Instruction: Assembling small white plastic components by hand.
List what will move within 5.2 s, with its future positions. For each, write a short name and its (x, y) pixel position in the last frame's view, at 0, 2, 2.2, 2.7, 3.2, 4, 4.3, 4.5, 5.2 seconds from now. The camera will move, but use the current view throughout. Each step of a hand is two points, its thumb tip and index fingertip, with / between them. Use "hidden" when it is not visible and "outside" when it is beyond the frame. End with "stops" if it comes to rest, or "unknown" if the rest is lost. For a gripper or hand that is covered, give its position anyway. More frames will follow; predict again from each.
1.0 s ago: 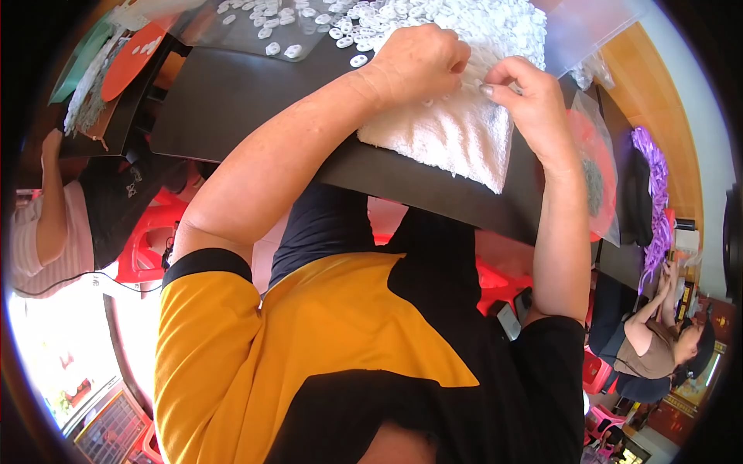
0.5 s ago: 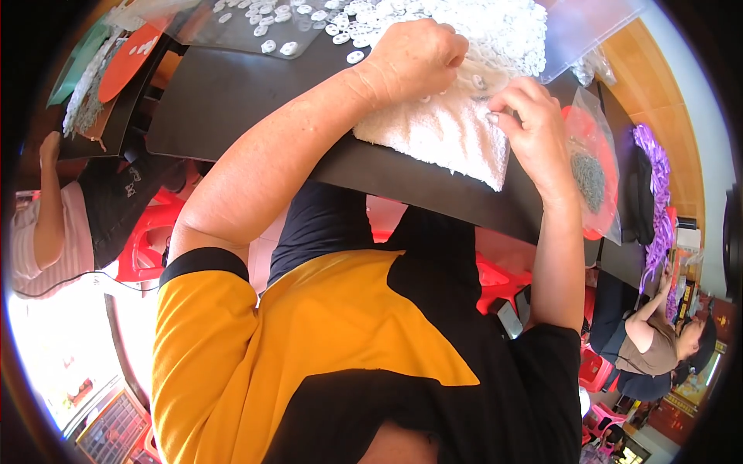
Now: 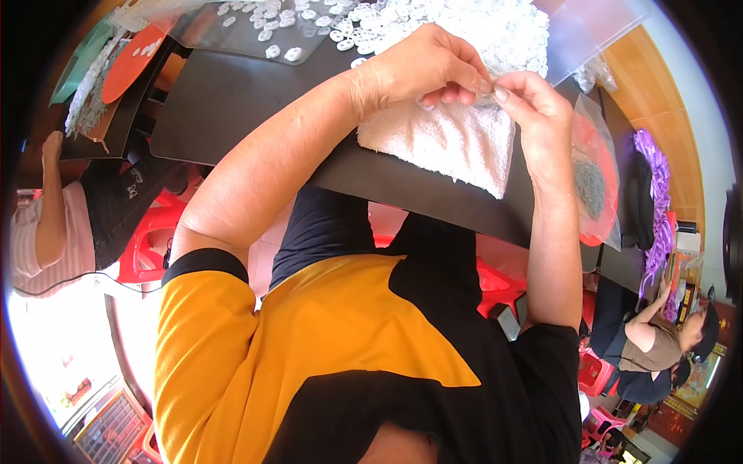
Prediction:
white oval plastic piece: (489, 90) (475, 70) (475, 55) (486, 56) (481, 51) (481, 54) (477, 51) stops
left hand: (485, 87)/(483, 89) (462, 78)/(461, 70) (472, 69)/(474, 51) (479, 58)/(473, 62) (475, 48)/(471, 51) (471, 56)/(473, 48) (469, 53)/(469, 47) stops
right hand: (499, 90)/(496, 88) (489, 65)/(489, 61) (485, 61)/(486, 59) (493, 59)/(497, 54) (491, 57)/(488, 52) (491, 58)/(487, 60) (489, 55)/(482, 59) (491, 57)/(485, 60) (488, 56)/(478, 56)

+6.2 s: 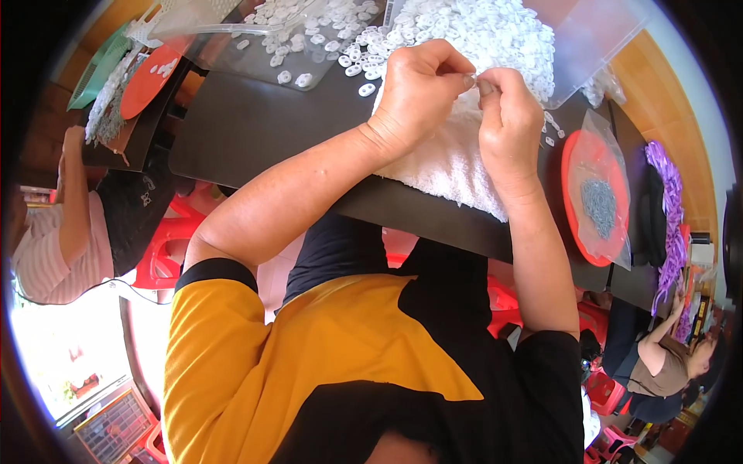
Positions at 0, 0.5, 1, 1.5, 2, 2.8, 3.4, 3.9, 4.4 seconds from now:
left hand: (468, 79)/(468, 73) (467, 83)/(465, 82) (464, 82)/(456, 85) (469, 83)/(464, 85) (472, 87)/(467, 91) (468, 80)/(466, 88) (469, 87)/(464, 96) (430, 35)/(432, 46) (458, 53)/(456, 63)
right hand: (486, 87)/(483, 81) (491, 93)/(488, 82) (480, 92)/(477, 83) (488, 86)/(488, 81) (489, 86)/(489, 84) (495, 78)/(492, 78) (484, 84)/(479, 87) (448, 118)/(451, 114) (486, 89)/(484, 86)

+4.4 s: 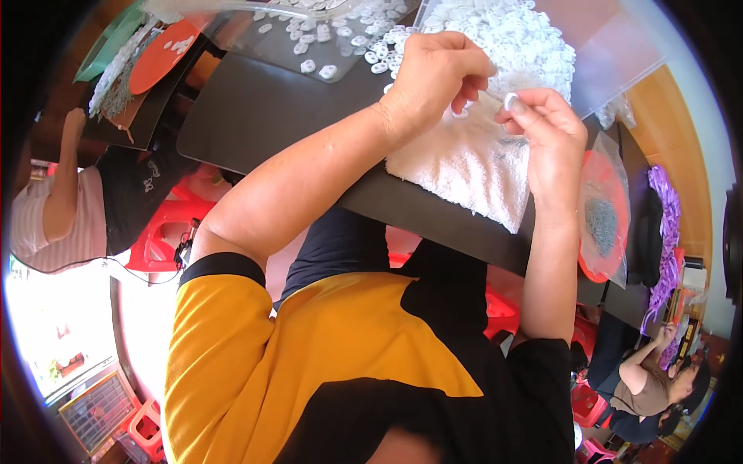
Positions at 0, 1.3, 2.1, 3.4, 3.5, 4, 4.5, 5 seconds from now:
left hand: (489, 65)/(485, 75) (504, 90)/(500, 96) (500, 94)/(497, 101) (518, 126)/(513, 99) (519, 131)/(515, 101) (511, 124)/(516, 100) (516, 140)/(522, 112) (512, 137)/(514, 108)
right hand: (510, 103)/(508, 100) (524, 95)/(520, 89) (533, 96)/(526, 88) (536, 103)/(531, 72) (534, 106)/(530, 74) (531, 111)/(522, 80) (532, 112)/(523, 81) (527, 110)/(514, 117)

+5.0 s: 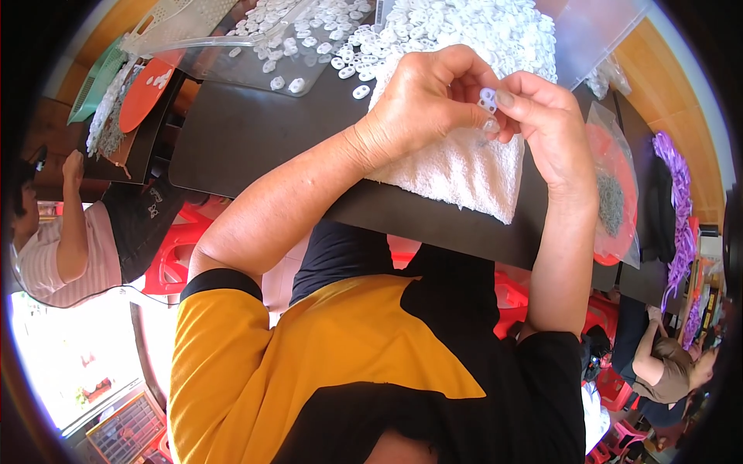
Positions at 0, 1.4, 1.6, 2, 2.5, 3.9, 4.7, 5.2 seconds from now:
left hand: (491, 121)/(488, 90) (486, 123)/(478, 98) (489, 128)/(480, 102) (485, 124)/(474, 97) (483, 114)/(480, 88) (483, 125)/(483, 102) outside (470, 138)/(471, 129)
right hand: (501, 90)/(490, 99) (496, 95)/(484, 110) (500, 99)/(491, 114) (488, 97)/(480, 112) (496, 91)/(483, 103) (502, 100)/(491, 116) (537, 72)/(524, 86) (542, 69)/(530, 80)

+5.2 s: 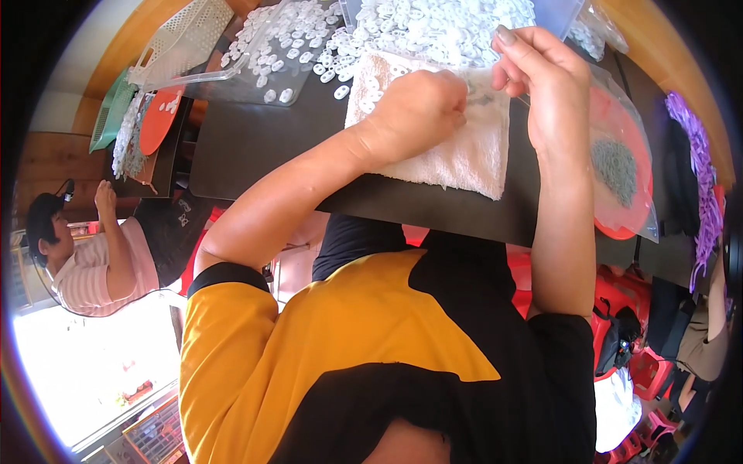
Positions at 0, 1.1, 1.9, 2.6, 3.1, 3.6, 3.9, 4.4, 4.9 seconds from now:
white oval plastic piece: (467, 86) (467, 86) (467, 86) (450, 84) (467, 65) (447, 81) (447, 76) (453, 79) (444, 74)
left hand: (454, 117)/(453, 108) (423, 81)/(417, 70) (412, 76)/(412, 71) (416, 73)/(419, 66) (437, 109)/(439, 104) (439, 87)/(442, 74) (442, 89)/(448, 68) (438, 81)/(439, 78) (420, 60)/(423, 69)
right hand: (501, 33)/(495, 47) (488, 80)/(478, 78) (475, 75)/(472, 70) (459, 85)/(460, 80) (480, 60)/(474, 54) (449, 76)/(454, 90) (452, 73)/(449, 84) (462, 69)/(455, 81) (466, 107)/(463, 105)

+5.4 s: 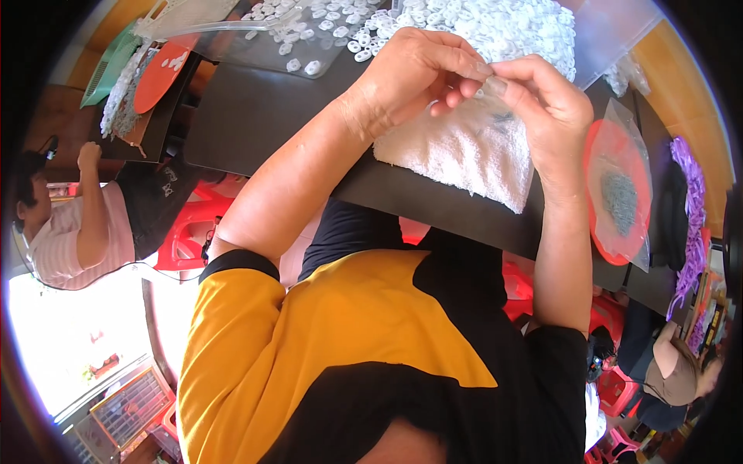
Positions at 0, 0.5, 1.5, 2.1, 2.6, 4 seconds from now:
left hand: (482, 65)/(482, 75) (415, 75)/(403, 70) (447, 35)/(450, 36) (444, 42)/(454, 30) (457, 43)/(462, 39) (493, 72)/(488, 71)
right hand: (504, 82)/(499, 72) (493, 94)/(485, 85) (542, 74)/(539, 62) (490, 98)/(489, 93) (489, 98)/(487, 95) (511, 66)/(508, 62)

